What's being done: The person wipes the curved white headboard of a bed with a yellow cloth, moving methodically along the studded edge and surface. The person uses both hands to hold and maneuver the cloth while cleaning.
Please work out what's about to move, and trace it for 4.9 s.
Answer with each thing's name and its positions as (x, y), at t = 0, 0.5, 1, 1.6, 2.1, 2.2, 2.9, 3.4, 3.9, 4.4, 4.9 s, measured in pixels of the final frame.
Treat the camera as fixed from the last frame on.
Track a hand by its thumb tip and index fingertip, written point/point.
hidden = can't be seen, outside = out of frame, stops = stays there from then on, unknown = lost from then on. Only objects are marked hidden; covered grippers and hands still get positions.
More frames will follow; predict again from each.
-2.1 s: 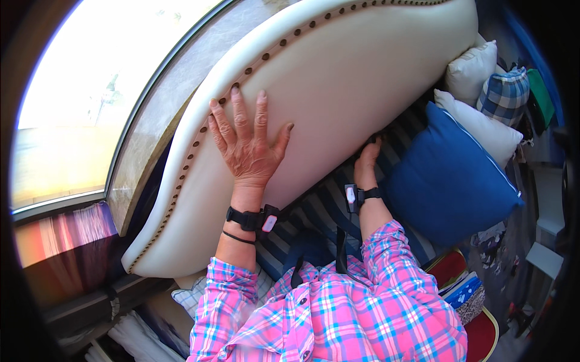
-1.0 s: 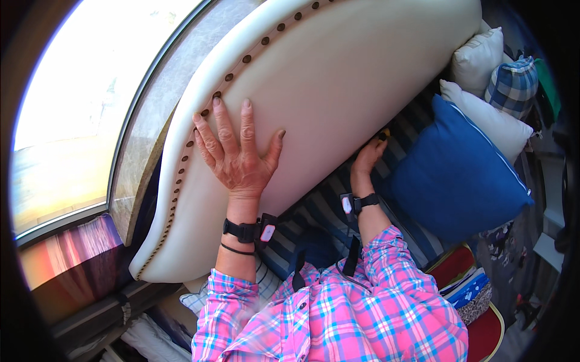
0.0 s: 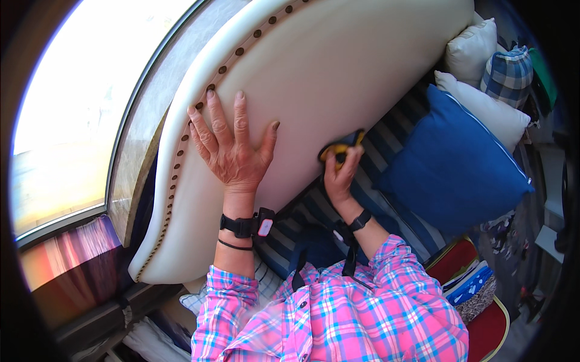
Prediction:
yellow and gray cleaning cloth: (341, 149) (308, 168) (303, 157) (338, 167) (349, 158) (348, 161) (315, 189) (318, 189) (317, 189) (338, 164) (305, 204)
right hand: (328, 150)/(344, 148) (291, 188)/(294, 180) (287, 182)/(287, 171) (340, 158)/(346, 157) (345, 153)/(345, 153) (344, 156)/(341, 155) (316, 173)/(317, 167) (319, 165)/(323, 158) (319, 178)/(324, 166) (325, 168)/(341, 159) (301, 184)/(311, 176)

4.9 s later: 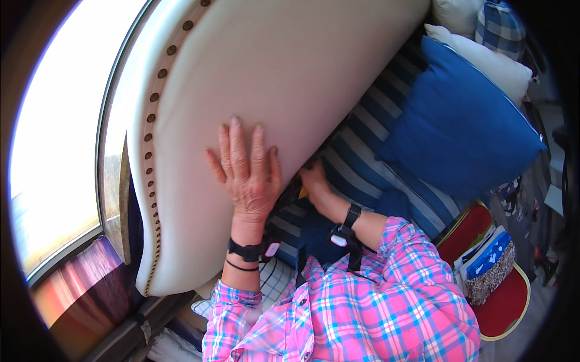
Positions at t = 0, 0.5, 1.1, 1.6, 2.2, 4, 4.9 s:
yellow and gray cleaning cloth: (304, 187) (310, 184) (345, 132) (321, 157) (341, 136) (362, 100) (305, 116)
left hand: (274, 151)/(266, 125) (271, 148)/(264, 124) (272, 145)/(264, 122) (272, 146)/(266, 124) (272, 147)/(266, 125) (271, 148)/(266, 126) (255, 145)/(233, 111)
right hand: (296, 166)/(306, 156) (302, 168)/(305, 157) (333, 132)/(345, 118) (303, 168)/(321, 147) (343, 123)/(349, 116) (354, 102)/(362, 98) (299, 116)/(307, 109)

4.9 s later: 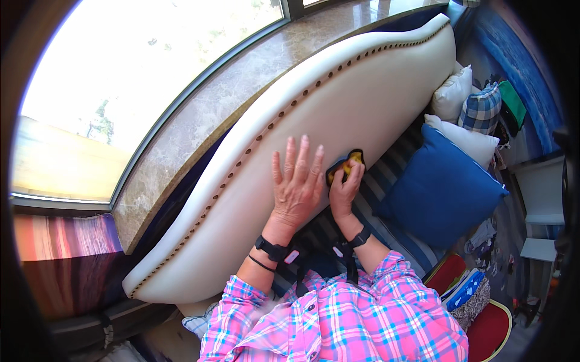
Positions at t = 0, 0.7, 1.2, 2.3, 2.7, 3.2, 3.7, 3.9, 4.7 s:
yellow and gray cleaning cloth: (344, 167) (332, 159) (345, 118) (349, 120) (348, 120) (346, 122) (358, 98) (355, 88) (342, 86)
left hand: (317, 175)/(320, 147) (305, 154)/(297, 123) (308, 154)/(300, 124) (311, 155)/(303, 127) (310, 154)/(302, 127) (308, 155)/(301, 128) (304, 153)/(297, 128) (303, 153)/(294, 128) (300, 153)/(291, 128)
right hand: (341, 166)/(347, 162) (316, 170)/(323, 159) (327, 134)/(333, 122) (332, 137)/(336, 125) (331, 137)/(335, 125) (327, 139)/(333, 126) (341, 110)/(348, 95) (338, 105)/(340, 88) (338, 117)/(336, 93)

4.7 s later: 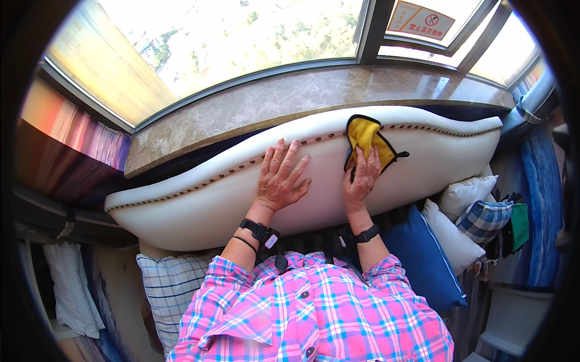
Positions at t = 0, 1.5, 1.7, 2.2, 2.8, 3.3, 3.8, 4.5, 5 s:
yellow and gray cleaning cloth: (368, 142) (316, 162) (319, 163) (327, 161) (327, 159) (280, 177) (397, 156) (409, 134) (386, 114)
left hand: (305, 179)/(308, 156) (297, 162)/(283, 144) (294, 158)/(288, 155) (341, 188)/(339, 172) (320, 190)/(323, 177) (258, 154)/(247, 139) stops
right hand: (352, 166)/(359, 146) (328, 177)/(330, 166) (335, 171)/(333, 165) (340, 171)/(341, 163) (322, 179)/(327, 165) (274, 203)/(266, 195) (383, 160)/(392, 154) (401, 133)/(408, 129) (382, 121)/(387, 113)

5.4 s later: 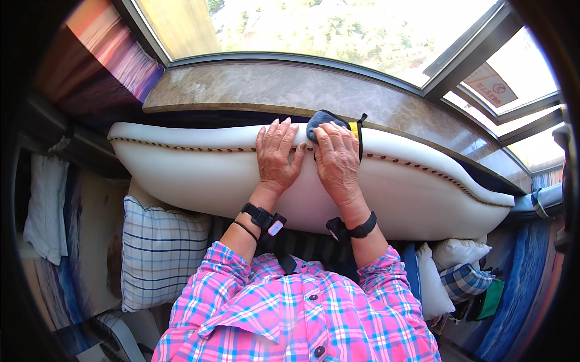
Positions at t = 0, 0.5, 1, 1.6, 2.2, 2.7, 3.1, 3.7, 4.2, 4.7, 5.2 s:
yellow and gray cleaning cloth: (335, 130) (340, 127) (306, 144) (230, 139) (218, 150) (196, 155) (239, 135) (184, 164) (238, 178) (255, 183) (283, 172)
left hand: (304, 145)/(297, 125) (300, 142)/(292, 123) (301, 145)/(289, 124) (244, 144)/(234, 137) (230, 155)/(220, 150) (201, 158)/(195, 156) (244, 128)/(242, 126) (193, 167)/(187, 166) (245, 192)/(239, 185) (262, 196)/(259, 190) (290, 192)/(290, 186)
right hand: (319, 144)/(317, 130) (325, 138)/(329, 123) (344, 124)/(351, 109) (339, 125)/(343, 117) stops

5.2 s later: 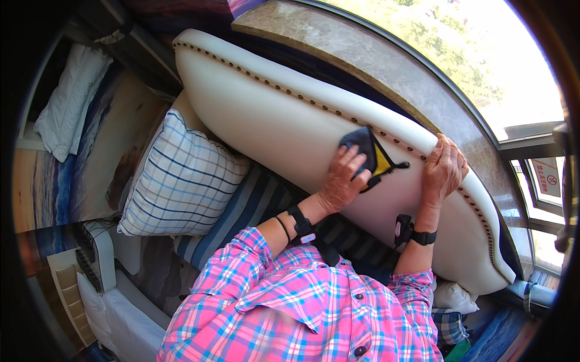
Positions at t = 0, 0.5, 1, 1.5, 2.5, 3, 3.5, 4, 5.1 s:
yellow and gray cleaning cloth: (366, 155) (380, 160) (396, 168) (386, 188) (419, 209) (420, 207) (420, 208) (393, 212) (386, 237)
left hand: (362, 178)/(369, 172) (367, 187)/(369, 165) (367, 135)/(364, 102) (400, 153)/(396, 117) (442, 183)/(461, 161) (445, 179)/(464, 157) (453, 175)/(469, 153) (454, 176)/(480, 158) (398, 210)/(420, 228)
right hand: (439, 142)/(442, 135) (356, 178)/(365, 160) (381, 182)/(382, 166) (364, 189)/(375, 179) (397, 200)/(417, 198) (399, 196)/(419, 195) (400, 199)/(420, 199) (380, 203)/(397, 205) (380, 233)/(395, 241)

